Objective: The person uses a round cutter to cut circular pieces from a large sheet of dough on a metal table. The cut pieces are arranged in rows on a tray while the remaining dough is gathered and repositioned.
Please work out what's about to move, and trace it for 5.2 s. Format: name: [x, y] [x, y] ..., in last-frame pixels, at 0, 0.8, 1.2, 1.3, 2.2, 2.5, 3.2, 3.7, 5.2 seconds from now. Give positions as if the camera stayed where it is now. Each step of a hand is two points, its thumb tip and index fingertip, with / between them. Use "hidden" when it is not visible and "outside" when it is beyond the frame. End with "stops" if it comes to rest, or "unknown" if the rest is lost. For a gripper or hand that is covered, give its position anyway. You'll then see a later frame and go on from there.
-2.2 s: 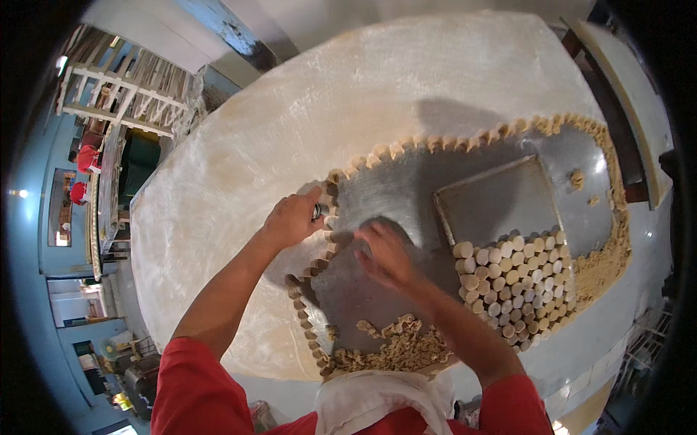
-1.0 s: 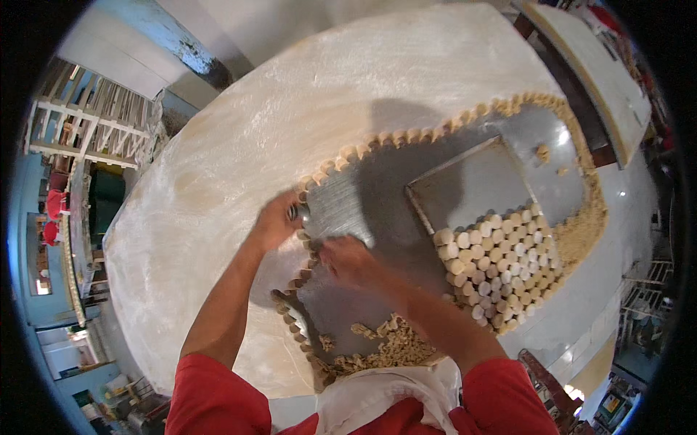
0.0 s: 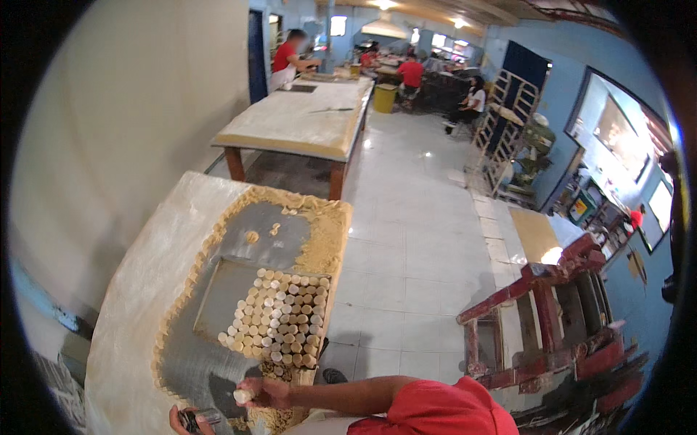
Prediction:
round metal dough cutter: [196, 420] outside outside outside [155, 376] [171, 386] [186, 403] [230, 425] [261, 431]
round dough piece: [242, 397] [246, 293] [250, 299] [250, 299] hidden hidden hidden hidden hidden
left hand: [204, 414]/[182, 405] [262, 434]/[240, 434] outside outside [159, 381]/[151, 370] [176, 391]/[169, 383] [189, 408]/[178, 403] [233, 427]/[223, 419] [262, 425]/[241, 428]
right hand: [246, 386]/[237, 387] [251, 297]/[244, 296] [246, 292]/[238, 289] [239, 313]/[230, 309] [175, 381]/[171, 376] [204, 397]/[199, 393] [217, 407]/[208, 398] [264, 419]/[248, 413] [260, 280]/[251, 276]

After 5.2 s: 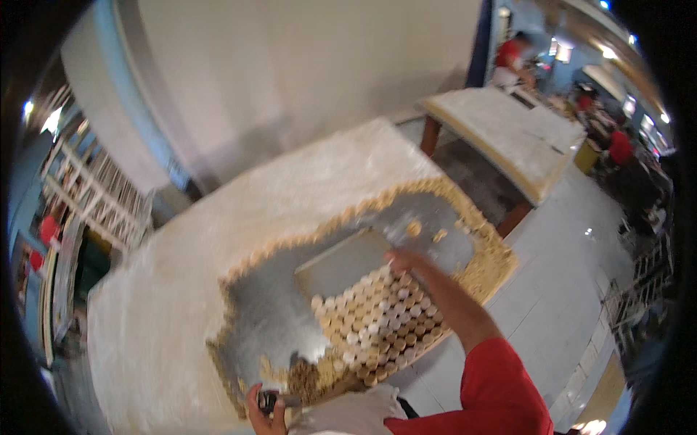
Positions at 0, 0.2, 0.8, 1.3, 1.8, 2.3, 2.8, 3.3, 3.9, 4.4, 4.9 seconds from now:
round metal dough cutter: [272, 401] [271, 383] [225, 401] [215, 330] [230, 312] [219, 312] [230, 302] [242, 361] [211, 380] [244, 418] [226, 395]
round dough piece: hidden hidden hidden hidden hidden hidden hidden hidden [263, 380] [325, 294] [326, 296]
left hand: [278, 400]/[259, 385] [272, 390]/[255, 374] [229, 410]/[221, 398] [219, 334]/[209, 324] [231, 317]/[226, 305] [221, 316]/[216, 308] [231, 305]/[226, 293] [247, 366]/[246, 355] [220, 384]/[204, 366] [254, 417]/[238, 404] [236, 393]/[223, 388]
right hand: [390, 267]/[384, 256] [351, 279]/[349, 264] [277, 396]/[278, 391] [261, 349]/[258, 339] [243, 321]/[241, 311] [252, 313]/[246, 302] [242, 312]/[239, 304] [274, 376]/[274, 364] [289, 367]/[279, 363] [336, 297]/[327, 286] [344, 288]/[339, 279]

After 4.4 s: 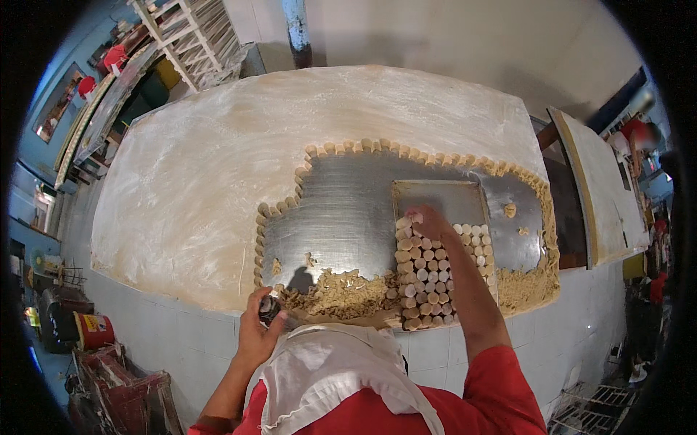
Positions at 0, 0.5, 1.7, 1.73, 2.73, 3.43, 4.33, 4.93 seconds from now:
round metal dough cutter: [271, 310] [264, 276] [299, 177] [297, 174] [322, 209] [307, 241] [267, 282] [262, 213]
round dough piece: hidden hidden hidden hidden hidden [357, 275] [440, 222] [440, 222]
left hand: [284, 313]/[271, 292] [278, 278]/[263, 267] [297, 183]/[301, 168] [295, 180]/[298, 166] [321, 222]/[327, 208] [316, 256]/[311, 227] [275, 292]/[265, 266] [265, 222]/[256, 206]
right hand: [414, 227]/[410, 211] [425, 223]/[423, 211] [323, 180]/[323, 170] [323, 181]/[323, 170] [327, 267]/[328, 252] [378, 266]/[367, 262] [447, 221]/[442, 215] [307, 217]/[314, 204]

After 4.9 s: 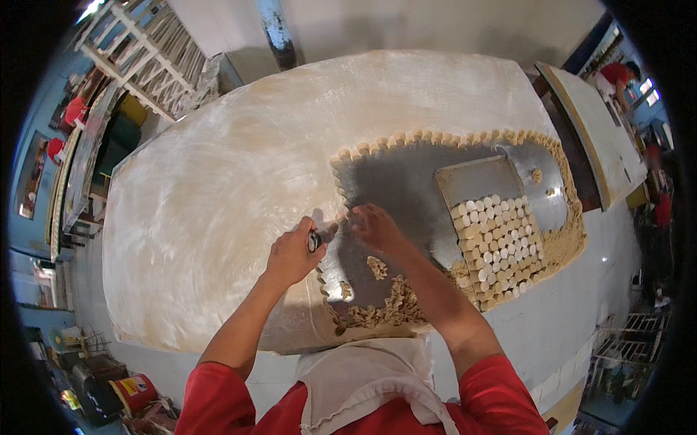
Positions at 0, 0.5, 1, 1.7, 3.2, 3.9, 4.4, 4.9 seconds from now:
round metal dough cutter: [318, 239] [337, 214] [327, 215] [339, 215] [377, 326] [304, 217] [337, 195] [320, 180]
left hand: [324, 248]/[308, 233] [340, 220]/[332, 207] [332, 219]/[325, 208] [345, 226]/[345, 213] [386, 323]/[361, 306] [313, 222]/[299, 209] [336, 199]/[331, 184] [321, 188]/[314, 176]
right hand: [355, 228]/[357, 211] [349, 231]/[351, 219] [359, 217]/[357, 204] [352, 239]/[351, 233] [486, 191]/[482, 187] [377, 217]/[376, 204] [345, 209]/[344, 194] [352, 197]/[349, 182]

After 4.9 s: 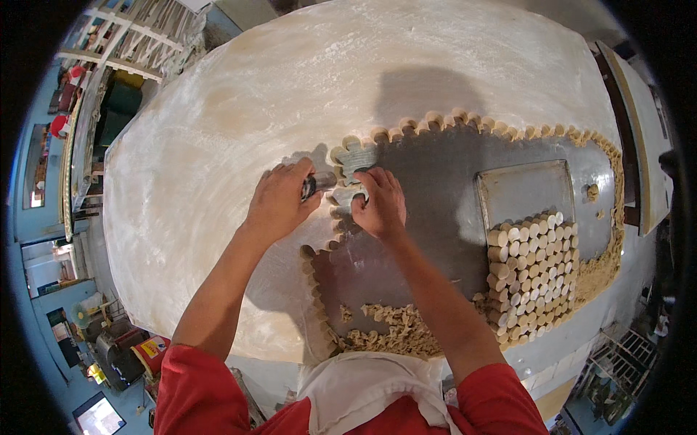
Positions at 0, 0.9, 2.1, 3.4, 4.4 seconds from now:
round metal dough cutter: [316, 184] [319, 168] [456, 415] [370, 378] [261, 313]
round dough piece: hidden hidden hidden [560, 202] [573, 216]
left hand: [318, 195]/[308, 177] [322, 174]/[312, 156] [461, 397]/[470, 406] [370, 379]/[351, 360] [275, 323]/[253, 305]
right hand: [363, 196]/[359, 176] [358, 187]/[357, 172] [479, 327]/[435, 315] [556, 197]/[552, 187] [403, 290]/[392, 270]

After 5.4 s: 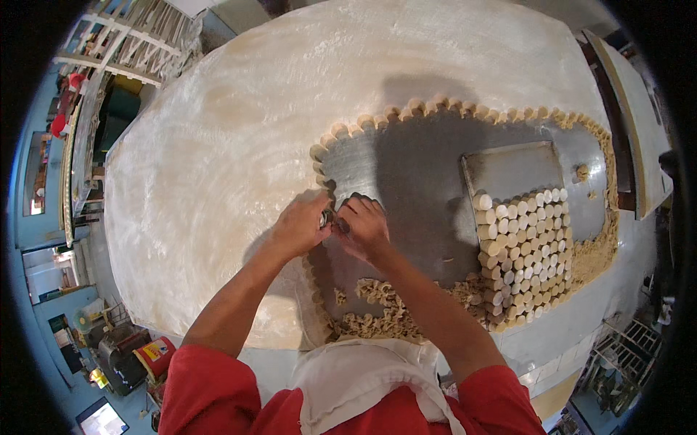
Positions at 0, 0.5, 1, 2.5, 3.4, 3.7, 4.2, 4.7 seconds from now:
round metal dough cutter: [328, 217] [309, 206] [333, 212] [321, 332] [285, 259] [291, 197] [322, 191] [298, 176]
left hand: [328, 227]/[324, 210] [309, 214]/[300, 196] [332, 218]/[338, 196] [327, 336]/[321, 315] [296, 266]/[279, 250] [298, 207]/[281, 190] [321, 197]/[318, 179] [300, 183]/[292, 166]
right hand: [341, 227]/[340, 215] [352, 223]/[349, 204] [350, 252]/[349, 236] [478, 198]/[484, 177] [489, 191]/[487, 168] [356, 230]/[356, 212] [333, 200]/[334, 185] [340, 191]/[339, 175]

